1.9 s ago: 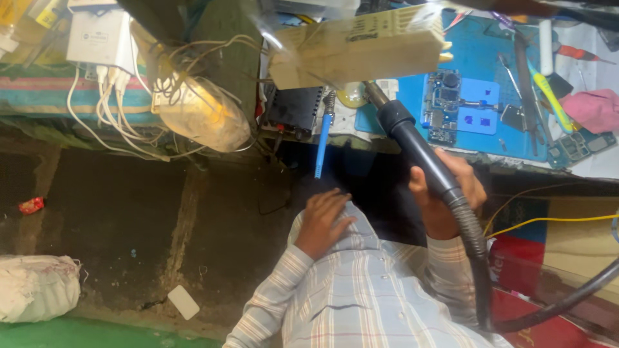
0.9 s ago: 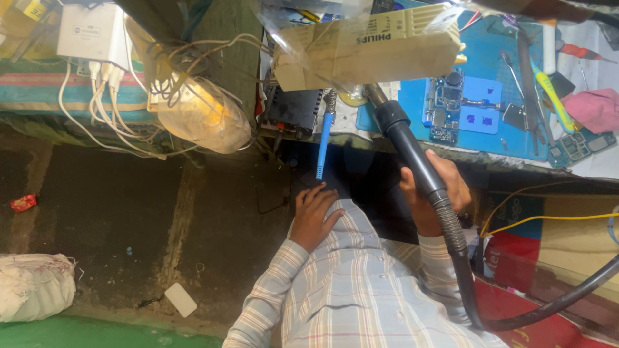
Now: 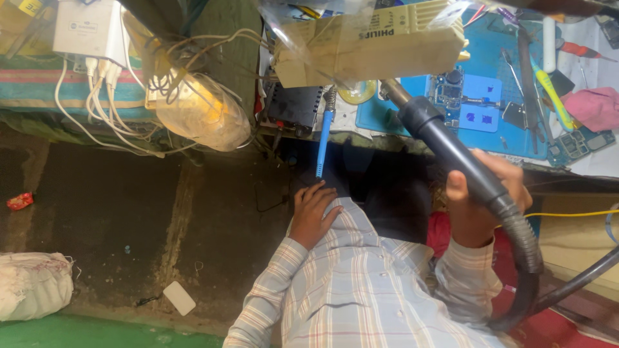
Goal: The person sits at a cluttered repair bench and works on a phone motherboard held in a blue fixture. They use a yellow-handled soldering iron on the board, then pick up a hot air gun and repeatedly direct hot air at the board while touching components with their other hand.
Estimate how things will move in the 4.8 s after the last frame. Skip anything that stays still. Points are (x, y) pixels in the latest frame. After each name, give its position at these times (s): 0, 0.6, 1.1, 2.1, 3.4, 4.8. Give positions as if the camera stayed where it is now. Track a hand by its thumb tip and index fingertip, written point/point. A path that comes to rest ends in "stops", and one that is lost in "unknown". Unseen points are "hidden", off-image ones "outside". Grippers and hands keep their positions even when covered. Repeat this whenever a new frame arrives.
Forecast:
black hot air gun with hose: (448, 148) (442, 130) (449, 135) (452, 126) (450, 132) (500, 249)
left hand: (341, 208)/(335, 196) (339, 207)/(335, 195) (339, 206)/(335, 195) (337, 206)/(334, 195) (337, 206)/(333, 195) (495, 256)/(509, 257)
right hand: (448, 172)/(480, 158) (441, 148)/(465, 137) (454, 153)/(475, 139) (456, 138)/(474, 130) (464, 152)/(481, 141) (541, 328)/(550, 301)

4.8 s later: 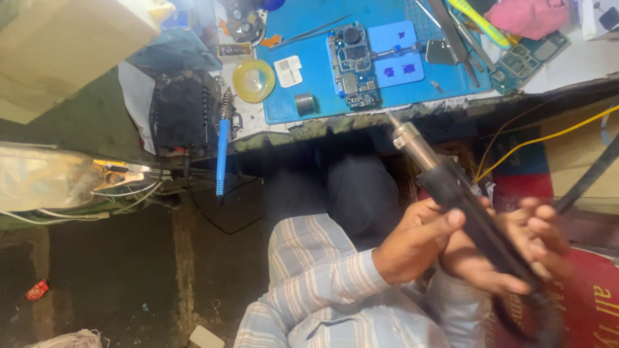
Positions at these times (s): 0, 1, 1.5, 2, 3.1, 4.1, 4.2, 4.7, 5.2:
black hot air gun with hose: (462, 205) (484, 159) (513, 173) (536, 184) (486, 160) (476, 152) (473, 150) (509, 165) (514, 158)
left hand: (455, 215)/(476, 211) (319, 180)/(315, 183) (304, 101)/(298, 92) (328, 69)/(338, 39) (315, 51)/(329, 18) (278, 215)/(277, 207) (278, 212)/(277, 204) (278, 213)/(277, 205) (324, 198)/(320, 191)
right hand: (532, 288)/(538, 249) (595, 242)/(554, 204) unknown

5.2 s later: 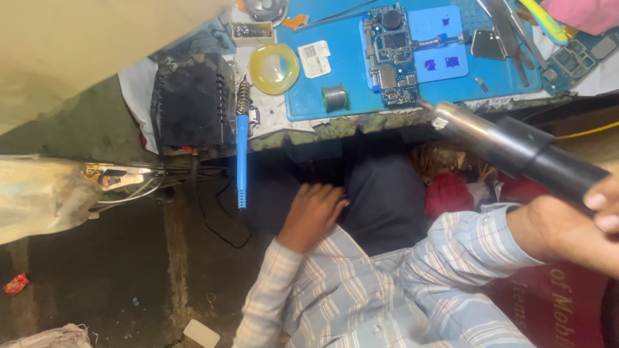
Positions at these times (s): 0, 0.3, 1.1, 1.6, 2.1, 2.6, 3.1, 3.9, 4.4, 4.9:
black hot air gun with hose: (551, 164) (523, 151) (505, 143) (505, 143) (506, 147) (516, 148) (571, 184) (438, 165) (431, 169) (435, 170)
left hand: (344, 202)/(339, 193) (360, 180)/(353, 177) (356, 182)/(343, 180) (356, 182)/(343, 180) (356, 181)/(343, 179) (354, 183)/(341, 181) (421, 219)/(416, 213) (453, 181)/(453, 179) (444, 190)/(445, 186) (448, 192)/(448, 188)
right hand: outside/(614, 225) outside/(612, 215) outside/(584, 198) outside/(585, 197) outside/(587, 203) outside/(605, 211) outside (567, 260)/(565, 243) outside outside

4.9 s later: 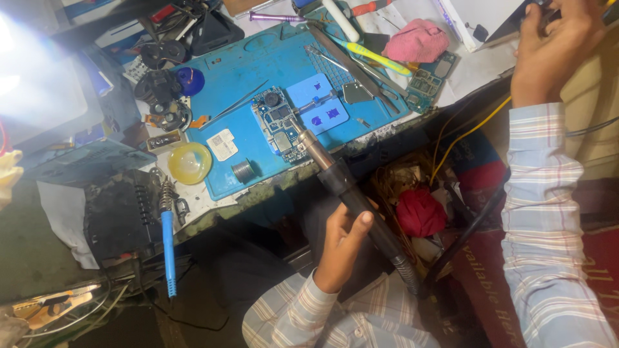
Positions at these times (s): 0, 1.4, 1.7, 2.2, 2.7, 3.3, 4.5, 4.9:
black hot air gun with hose: (354, 199) (358, 204) (359, 204) (363, 205) (370, 201) (393, 183) (353, 143) (349, 138)
left hand: (368, 215)/(374, 210) (372, 220)/(377, 220) (374, 221)/(378, 221) (377, 222)/(382, 216) (385, 219)/(391, 215) (406, 196)/(422, 188) (352, 144)/(383, 140) (350, 138)/(386, 134)
right hand: (533, 21)/(543, 11) outside outside outside (532, 47)/(529, 43) (415, 300)/(406, 287) (384, 191)/(406, 150) (383, 186)/(406, 146)

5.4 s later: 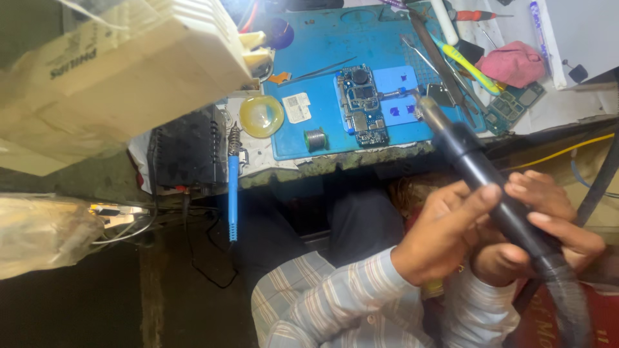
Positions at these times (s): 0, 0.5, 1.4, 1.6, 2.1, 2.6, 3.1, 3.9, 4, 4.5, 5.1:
black hot air gun with hose: (478, 170) (501, 189) (472, 181) (472, 181) (478, 179) (477, 178) (495, 184) (463, 180) (461, 181) (452, 195) (448, 201)
left hand: (484, 190)/(500, 196) (373, 254)/(363, 228) (290, 221)/(291, 213) (290, 220)/(292, 212) unknown
right hand: (511, 256)/(537, 212) outside/(563, 244) (601, 265)/(545, 224) (603, 267)/(551, 225) (604, 251)/(555, 222) (606, 248)/(554, 218) outside/(564, 225) (572, 222)/(558, 204) (573, 220)/(555, 207) (555, 254)/(541, 234) (557, 276)/(533, 250)

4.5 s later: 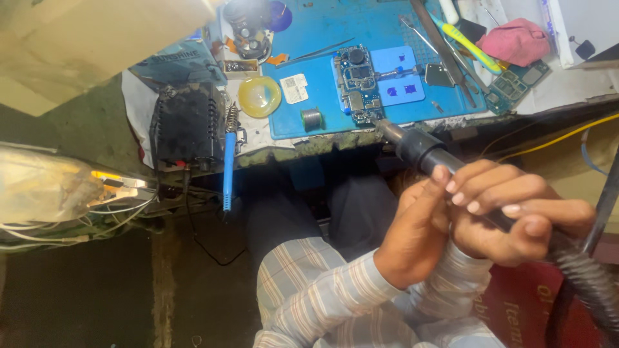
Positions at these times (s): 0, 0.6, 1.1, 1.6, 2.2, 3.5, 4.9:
black hot air gun with hose: (443, 166) (440, 173) (439, 188) (435, 187) (440, 183) stops
left hand: (433, 173)/(457, 188) (436, 178)/(464, 190) (421, 179)/(458, 187) (417, 178)/(455, 186) (424, 176)/(461, 183) (425, 175)/(462, 184) (430, 176)/(467, 183)
right hand: (544, 219)/(532, 201) (547, 243)/(525, 219) (469, 274)/(496, 205) unknown

